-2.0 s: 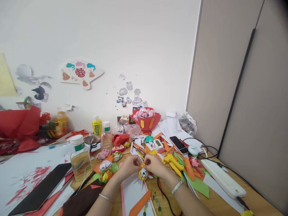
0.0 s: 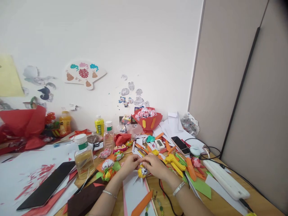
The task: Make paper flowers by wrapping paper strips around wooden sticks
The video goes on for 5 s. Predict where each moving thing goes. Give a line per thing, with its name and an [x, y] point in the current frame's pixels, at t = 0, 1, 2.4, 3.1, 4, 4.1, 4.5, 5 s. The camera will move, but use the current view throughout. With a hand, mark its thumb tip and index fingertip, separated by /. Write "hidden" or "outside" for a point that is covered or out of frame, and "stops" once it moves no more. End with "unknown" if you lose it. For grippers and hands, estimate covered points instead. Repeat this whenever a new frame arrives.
yellow and white paper flower: [143, 172] [142, 160] [147, 168] [147, 171] [146, 173] stops
left hand: [145, 158]/[140, 164] [140, 150]/[139, 155] [148, 161]/[144, 161] [149, 163]/[145, 163] [146, 165]/[145, 165] [145, 166]/[145, 165] [144, 167]/[144, 168] [145, 162]/[143, 165]
right hand: [143, 163]/[140, 165] [148, 152]/[144, 153] [145, 161]/[146, 159] [146, 164]/[146, 163] [146, 166]/[146, 165] [146, 167]/[146, 165] [147, 168]/[146, 167] [144, 168]/[143, 165]

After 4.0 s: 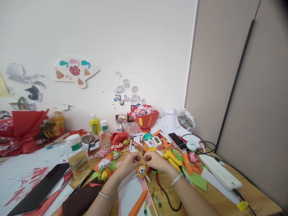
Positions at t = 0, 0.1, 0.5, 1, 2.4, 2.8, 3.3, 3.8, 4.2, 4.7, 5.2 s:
yellow and white paper flower: [143, 170] [142, 171] [142, 172] [141, 172] [141, 169] [142, 170] [141, 169] [142, 167] [142, 167] [139, 155] [146, 161]
left hand: [143, 163]/[142, 162] [142, 164]/[142, 163] [141, 165]/[141, 166] [141, 160]/[139, 163] [140, 158]/[138, 161] [138, 159]/[138, 161] [139, 158]/[137, 161] [140, 155]/[137, 159] [140, 156]/[137, 160] [133, 148]/[132, 152] [142, 154]/[141, 155]
right hand: [143, 164]/[143, 163] [143, 164]/[143, 163] [144, 166]/[143, 164] [141, 166]/[140, 163] [143, 163]/[137, 163] [146, 163]/[138, 165] [146, 164]/[136, 165] [146, 162]/[138, 162] [146, 163]/[139, 164] [146, 148]/[144, 146] [143, 152]/[144, 152]

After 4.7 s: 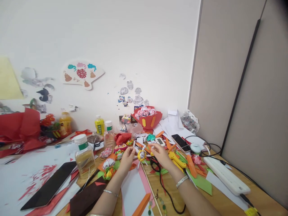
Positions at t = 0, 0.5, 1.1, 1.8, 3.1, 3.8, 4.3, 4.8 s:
yellow and white paper flower: [142, 155] [149, 162] [149, 161] [147, 158] [146, 173] [147, 173] [146, 168] [145, 168]
left hand: [137, 148]/[135, 152] [146, 155]/[144, 155] [147, 157]/[145, 156] [145, 155]/[146, 152] [148, 163]/[143, 164] [145, 168]/[145, 167] [143, 159]/[142, 161] [144, 159]/[142, 162]
right hand: [150, 149]/[147, 146] [147, 153]/[148, 153] [147, 155]/[148, 155] [148, 152]/[148, 154] [143, 164]/[146, 163] [147, 166]/[146, 166] [145, 160]/[143, 160] [143, 162]/[143, 164]

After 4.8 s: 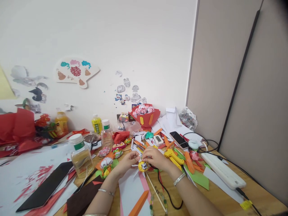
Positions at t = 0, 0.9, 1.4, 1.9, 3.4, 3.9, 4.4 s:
yellow and white paper flower: [143, 166] [145, 157] [145, 159] [145, 158] [143, 169] [144, 171] [143, 165]
left hand: [142, 157]/[139, 160] [142, 153]/[140, 155] [143, 155]/[144, 151] [143, 155]/[145, 151] [144, 161]/[140, 163] [142, 165]/[141, 165] [140, 157]/[141, 157]
right hand: [141, 160]/[140, 162] [146, 151]/[146, 149] [145, 154]/[145, 152] [146, 153]/[146, 152] [143, 163]/[146, 162] [145, 164]/[144, 162] [142, 159]/[143, 158]

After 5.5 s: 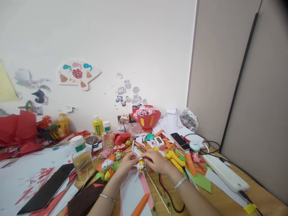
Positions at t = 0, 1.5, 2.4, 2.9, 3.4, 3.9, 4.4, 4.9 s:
yellow and white paper flower: [141, 165] [144, 162] [143, 167] [142, 173] [144, 170] [143, 174] [144, 169] [143, 167]
left hand: [143, 156]/[138, 159] [144, 156]/[144, 152] [144, 157]/[141, 160] [143, 162]/[142, 165] [144, 162]/[142, 163] [144, 167]/[143, 167] [141, 158]/[141, 162] [142, 159]/[140, 161]
right hand: [145, 160]/[140, 159] [145, 155]/[145, 154] [143, 160]/[145, 158] [144, 166]/[148, 164] [144, 163]/[145, 163] [146, 167]/[144, 166] [145, 161]/[144, 162] [144, 160]/[142, 161]

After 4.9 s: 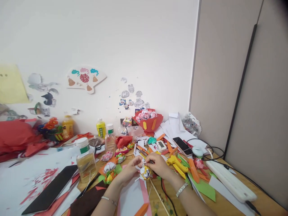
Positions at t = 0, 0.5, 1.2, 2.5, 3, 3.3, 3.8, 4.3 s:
right hand: [146, 164]/[145, 165] [146, 163]/[142, 161] [142, 168]/[140, 166] [146, 161]/[146, 160] [146, 160]/[145, 159] [146, 160]/[146, 160] [145, 166]/[146, 165] [147, 167]/[147, 169]

